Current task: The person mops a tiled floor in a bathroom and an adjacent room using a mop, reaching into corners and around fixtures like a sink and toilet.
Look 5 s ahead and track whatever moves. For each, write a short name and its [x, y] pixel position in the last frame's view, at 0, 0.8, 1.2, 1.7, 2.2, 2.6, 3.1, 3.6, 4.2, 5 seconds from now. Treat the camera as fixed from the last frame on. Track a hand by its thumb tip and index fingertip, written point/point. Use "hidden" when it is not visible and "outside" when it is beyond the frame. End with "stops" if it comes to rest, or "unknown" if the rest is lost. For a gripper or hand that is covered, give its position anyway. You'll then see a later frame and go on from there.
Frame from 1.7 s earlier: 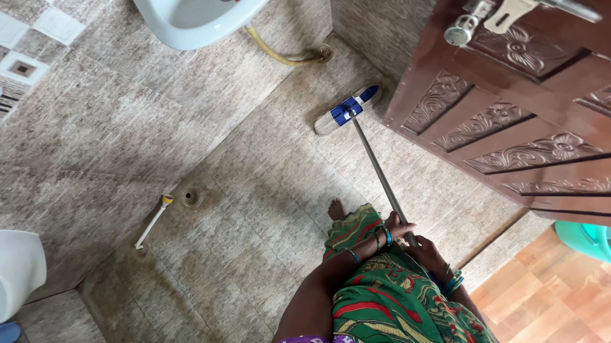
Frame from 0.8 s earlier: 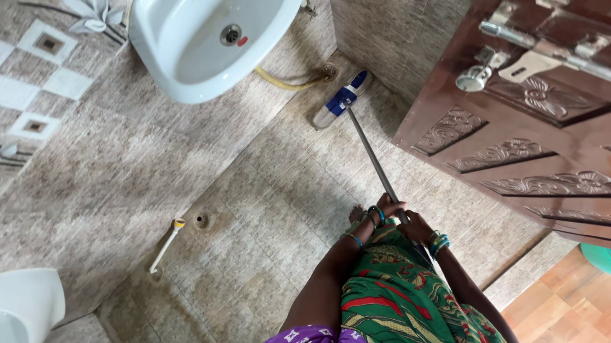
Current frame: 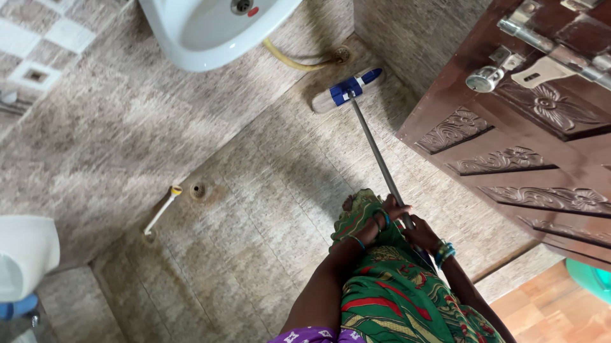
flat mop with blue head and grey handle: [370, 140] [356, 140] [345, 120] [335, 112] [333, 124] [327, 105] [325, 92] [317, 90] [335, 126] [322, 127]
left hand: [419, 204]/[402, 198] [421, 203]/[409, 207] [407, 177]/[394, 180] [393, 164]/[381, 164] [396, 166]/[386, 172] [385, 147]/[373, 149] [380, 141]/[371, 146] [372, 135]/[358, 137] [412, 158]/[402, 166] [391, 157]/[377, 161]
right hand: [401, 230]/[401, 221] [407, 227]/[408, 221] [398, 208]/[395, 195] [386, 193]/[386, 183] [387, 191]/[386, 186] [380, 175]/[378, 168] [372, 165]/[372, 161] [364, 160]/[366, 157] [404, 186]/[406, 180] [394, 182]/[387, 176]

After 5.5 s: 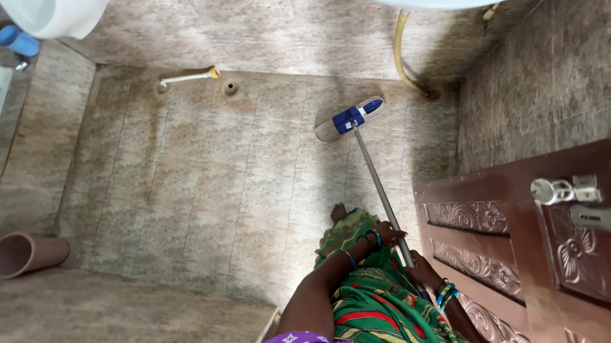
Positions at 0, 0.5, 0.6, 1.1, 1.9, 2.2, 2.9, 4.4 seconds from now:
flat mop with blue head and grey handle: [370, 167] [368, 191] [368, 192] [356, 170] [343, 166] [347, 187] [319, 166] [303, 165]
left hand: [412, 233]/[402, 238] [435, 258]/[427, 265] [433, 257]/[426, 264] [412, 229]/[403, 231] [402, 215]/[395, 222] [422, 242]/[411, 248] [383, 217]/[375, 221] [366, 195]/[352, 200]
right hand: [401, 266]/[402, 254] [434, 290]/[428, 275] [432, 293]/[426, 276] [402, 263]/[406, 251] [398, 251]/[396, 240] [412, 272]/[407, 260] [387, 250]/[383, 239] [370, 229]/[369, 222]

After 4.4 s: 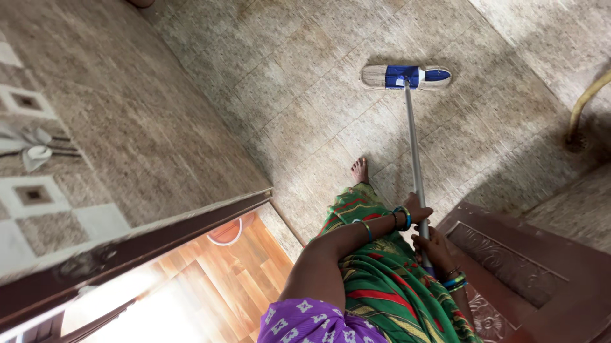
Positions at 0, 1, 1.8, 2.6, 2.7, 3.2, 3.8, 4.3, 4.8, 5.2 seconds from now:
flat mop with blue head and grey handle: [412, 130] [402, 87] [380, 125] [367, 79] [370, 83] [368, 131] [356, 112] [351, 88] [358, 142] [341, 163]
left hand: [435, 208]/[415, 197] [414, 162]/[398, 149] [416, 196]/[403, 189] [400, 151]/[386, 147] [402, 155]/[388, 150] [417, 200]/[400, 194] [406, 177]/[391, 175] [395, 142]/[379, 144] [419, 197]/[400, 195] [410, 209]/[395, 210]
right hand: [413, 237]/[414, 230] [390, 186]/[397, 178] [405, 231]/[407, 219] [384, 184]/[392, 171] [385, 188]/[393, 174] [405, 237]/[406, 223] [395, 216]/[401, 200] [381, 176]/[385, 165] [418, 235]/[413, 214] [416, 248]/[410, 230]

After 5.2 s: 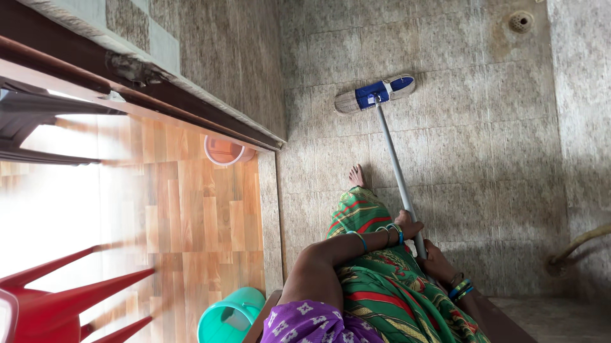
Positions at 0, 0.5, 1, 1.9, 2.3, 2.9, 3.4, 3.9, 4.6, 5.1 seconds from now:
flat mop with blue head and grey handle: [390, 146] [389, 115] [388, 100] [353, 160] [342, 130] [315, 100] [319, 131] [320, 134] [298, 71] [312, 94]
left hand: [425, 223]/[407, 215] [418, 188]/[401, 182] [424, 166]/[406, 161] [416, 221]/[398, 218] [392, 185]/[378, 185] [357, 160]/[346, 159] [369, 179]/[356, 180] [367, 183]/[354, 185] [336, 114]/[333, 122] [351, 145]/[352, 152]
right hand: [411, 257]/[413, 240] [400, 217]/[405, 203] [405, 197]/[408, 187] [405, 257]/[405, 242] [380, 220]/[378, 205] [342, 192]/[349, 185] [358, 213]/[361, 208] [357, 219]/[358, 209] [321, 149]/[325, 148] [336, 182]/[340, 179]

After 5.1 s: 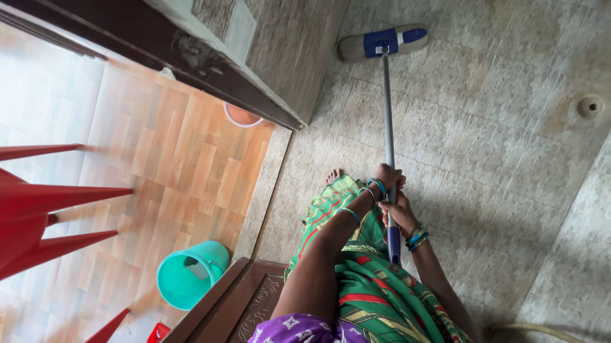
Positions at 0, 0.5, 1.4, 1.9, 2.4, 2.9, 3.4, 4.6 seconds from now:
flat mop with blue head and grey handle: [388, 102] [382, 154] [382, 114] [383, 123] [404, 149] [405, 104] [399, 46] [390, 54]
left hand: [404, 168]/[402, 174] [413, 195]/[413, 200] [400, 160]/[401, 167] [399, 172]/[396, 179] [431, 187]/[427, 194] [428, 158]/[425, 163] [416, 107]/[413, 115] [409, 112]/[399, 113]
right hand: [381, 203]/[385, 200] [396, 236]/[399, 234] [379, 185]/[378, 190] [375, 206]/[376, 205] [410, 225]/[412, 226] [409, 190]/[410, 188] [389, 135]/[394, 134] [385, 139]/[389, 138]

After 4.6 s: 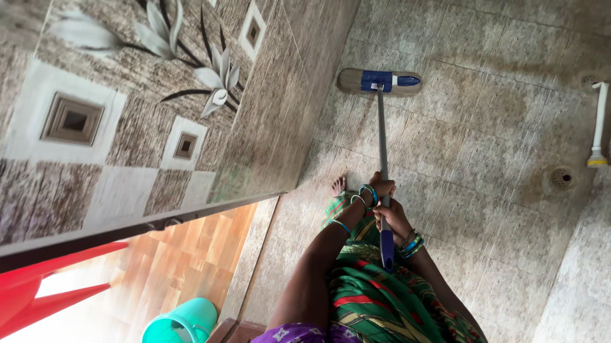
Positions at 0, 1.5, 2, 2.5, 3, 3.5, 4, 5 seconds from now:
flat mop with blue head and grey handle: [382, 129] [394, 141] [400, 132] [400, 109] [395, 121] [417, 162] [400, 135] [396, 119]
left hand: [397, 180]/[388, 179] [405, 196]/[397, 199] [412, 182]/[410, 186] [407, 158]/[406, 167] [398, 168]/[394, 177] [427, 211]/[426, 219] [414, 190]/[411, 196] [409, 181]/[403, 186]
right hand: [374, 207]/[378, 206] [379, 225]/[382, 220] [391, 210]/[393, 206] [391, 183]/[392, 181] [419, 230]/[413, 227] [411, 241]/[409, 243] [391, 213]/[389, 214] [388, 200]/[386, 199]

